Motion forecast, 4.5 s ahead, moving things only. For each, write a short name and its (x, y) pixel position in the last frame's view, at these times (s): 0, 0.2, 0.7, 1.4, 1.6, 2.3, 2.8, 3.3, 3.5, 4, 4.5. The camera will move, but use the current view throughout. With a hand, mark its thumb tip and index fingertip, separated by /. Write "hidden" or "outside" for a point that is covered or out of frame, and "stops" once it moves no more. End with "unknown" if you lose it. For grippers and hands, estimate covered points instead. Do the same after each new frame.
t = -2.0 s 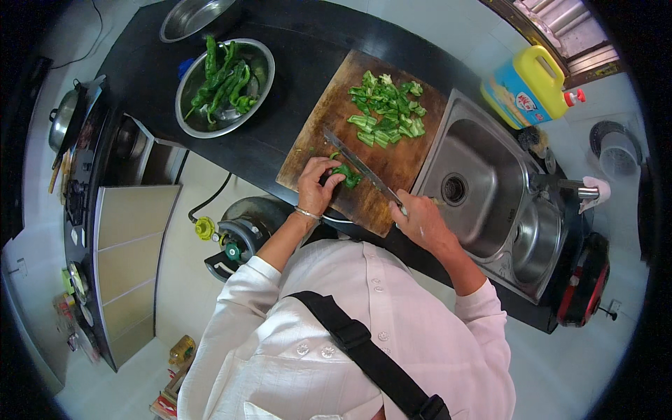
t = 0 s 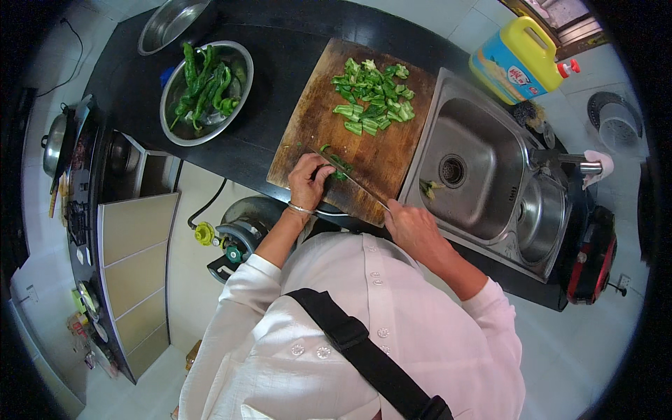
steel cleaver: (357, 183) (364, 191) (367, 187) (370, 192) (377, 188) (375, 206) (368, 201) (365, 195) (362, 189) (366, 189) (378, 186)
short green pepper: (336, 168) (341, 172) (340, 170) (344, 175) (344, 178) (347, 181) (348, 179) stops
left hand: (333, 169)/(327, 164) (333, 170)/(328, 166) (333, 169)/(330, 165) (339, 180)/(331, 173) (339, 182)/(331, 176) (334, 184)/(331, 182) (333, 184)/(331, 177) (329, 182)/(330, 172) (330, 182)/(332, 173) (331, 182)/(332, 176) (332, 184)/(332, 181)
right hand: (398, 220)/(401, 220) (401, 223)/(404, 223) (401, 218)/(404, 219) (401, 220)/(405, 219) (405, 221)/(410, 218) (409, 231)/(416, 227) (408, 234)/(414, 233) (409, 230)/(412, 230) (410, 224)/(412, 225) (413, 217)/(418, 217) (412, 210)/(416, 207)

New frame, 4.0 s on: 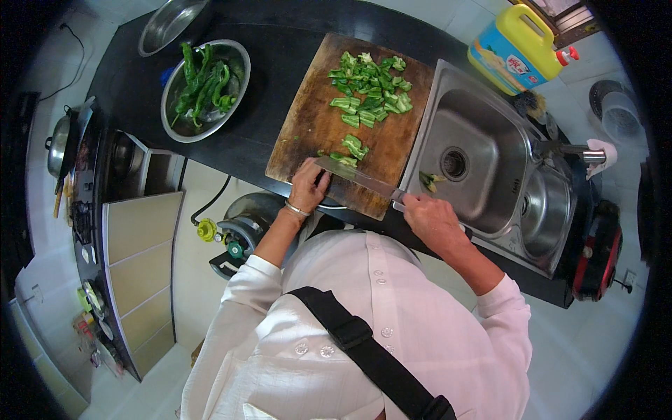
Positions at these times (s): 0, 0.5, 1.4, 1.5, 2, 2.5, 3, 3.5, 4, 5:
steel cleaver: (361, 180) (373, 176) (366, 171) (358, 167) (373, 161) (359, 168) (370, 164) (369, 154) (355, 147) (354, 126)
short green pepper: (342, 162) (342, 165) (344, 166) (342, 166) (335, 159) (338, 161) (336, 156) (329, 152) (337, 148) (343, 137)
left hand: (326, 174)/(327, 167) (327, 175)/(327, 172) (327, 154)/(317, 140) (325, 152)/(316, 139) (321, 150)/(315, 145) (322, 153)/(318, 149) (324, 156)/(322, 152) (320, 167)/(317, 164) (342, 160)/(342, 171) (348, 149)/(354, 154)
right hand: (410, 207)/(415, 207) (409, 200)/(413, 196) (398, 198)/(402, 197) (391, 194)/(396, 193) (401, 195)/(406, 192) (397, 202)/(404, 202) (398, 203)/(403, 200) (398, 198)/(402, 197) (379, 193)/(386, 193) (373, 179)/(378, 178)

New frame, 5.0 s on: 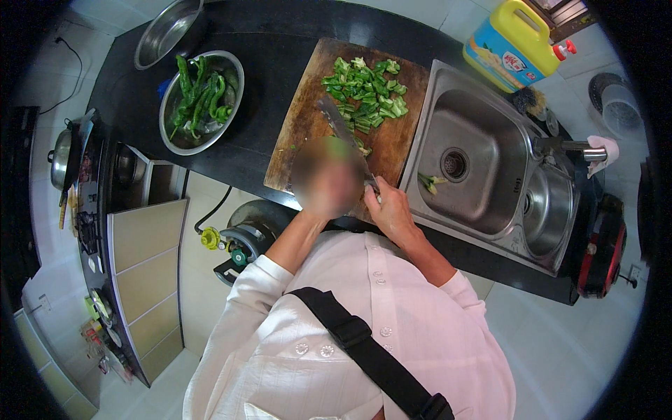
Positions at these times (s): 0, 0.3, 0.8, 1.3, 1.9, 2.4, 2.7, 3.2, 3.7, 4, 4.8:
steel cleaver: (346, 136) (351, 149) (346, 140) (348, 149) (355, 143) (348, 140) (338, 144) (334, 147) (332, 150) (328, 153) (334, 145)
short green pepper: (336, 148) (337, 146) (338, 149) (335, 154) (337, 154) (330, 154) (327, 153) (327, 152) (318, 155) stops
left hand: (342, 160)/(347, 164) (336, 159)/(338, 168) (335, 158)/(343, 164) (340, 168)/(342, 179) (337, 174)/(337, 184) (330, 170)/(331, 178) (330, 165)/(334, 170) (333, 166)/(335, 166) (327, 169)/(332, 177) (323, 172)/(327, 182) (304, 172)/(305, 169)

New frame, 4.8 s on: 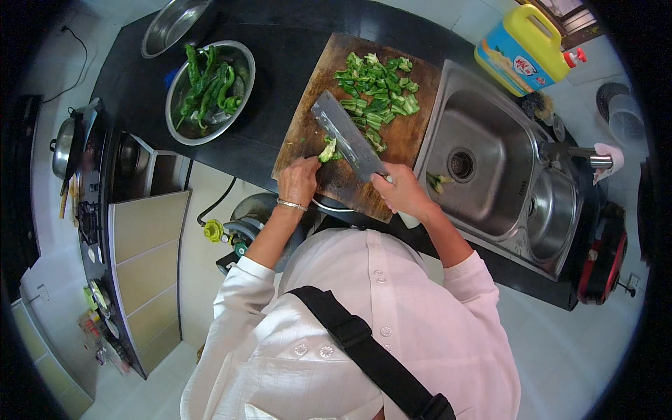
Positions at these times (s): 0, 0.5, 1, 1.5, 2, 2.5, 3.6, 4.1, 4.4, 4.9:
steel cleaver: (349, 138) (351, 141) (327, 133) (319, 125) (326, 123) (421, 98) (368, 183) (362, 181) (351, 161) (380, 173)
short green pepper: (330, 151) (333, 160) (337, 168) (340, 170) (341, 169) (357, 173) (346, 173) (347, 175) (350, 175) (345, 174)
left hand: (316, 164)/(317, 161) (307, 162)/(316, 155) (315, 167)/(326, 157) (322, 167)/(330, 157) (312, 154)/(313, 147) (355, 166)/(353, 164) (332, 180)/(327, 170) (337, 180)/(334, 171) (338, 175)/(336, 167) (319, 158)/(315, 148)
right hand: (373, 178)/(376, 182) (382, 183)/(387, 182) (359, 173)/(368, 170) (354, 160)/(360, 163) (352, 157)/(355, 165) (419, 141)/(415, 148) (402, 219)/(411, 217) (396, 212)/(401, 211) (378, 193)/(384, 191) (412, 215)/(419, 213)

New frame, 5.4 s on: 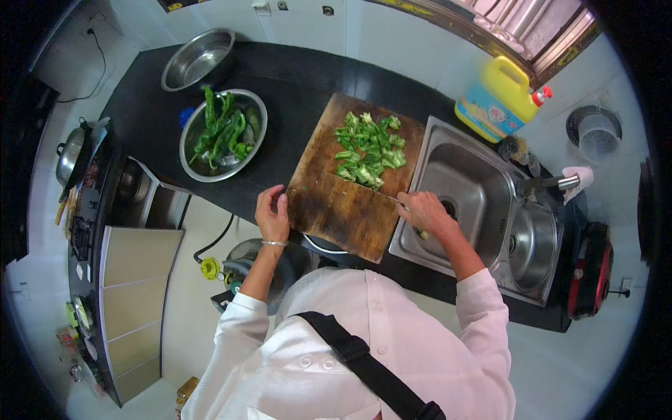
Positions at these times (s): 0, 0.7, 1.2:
steel cleaver: (368, 190) (354, 183) (352, 174)
chopped green pepper pieces: (370, 153) (339, 138) (339, 138)
left hand: (281, 194)/(279, 187) (222, 148)/(214, 135) (200, 141)/(191, 128)
right hand: (399, 206)/(403, 202) (379, 215)/(386, 212) (379, 202)/(386, 199)

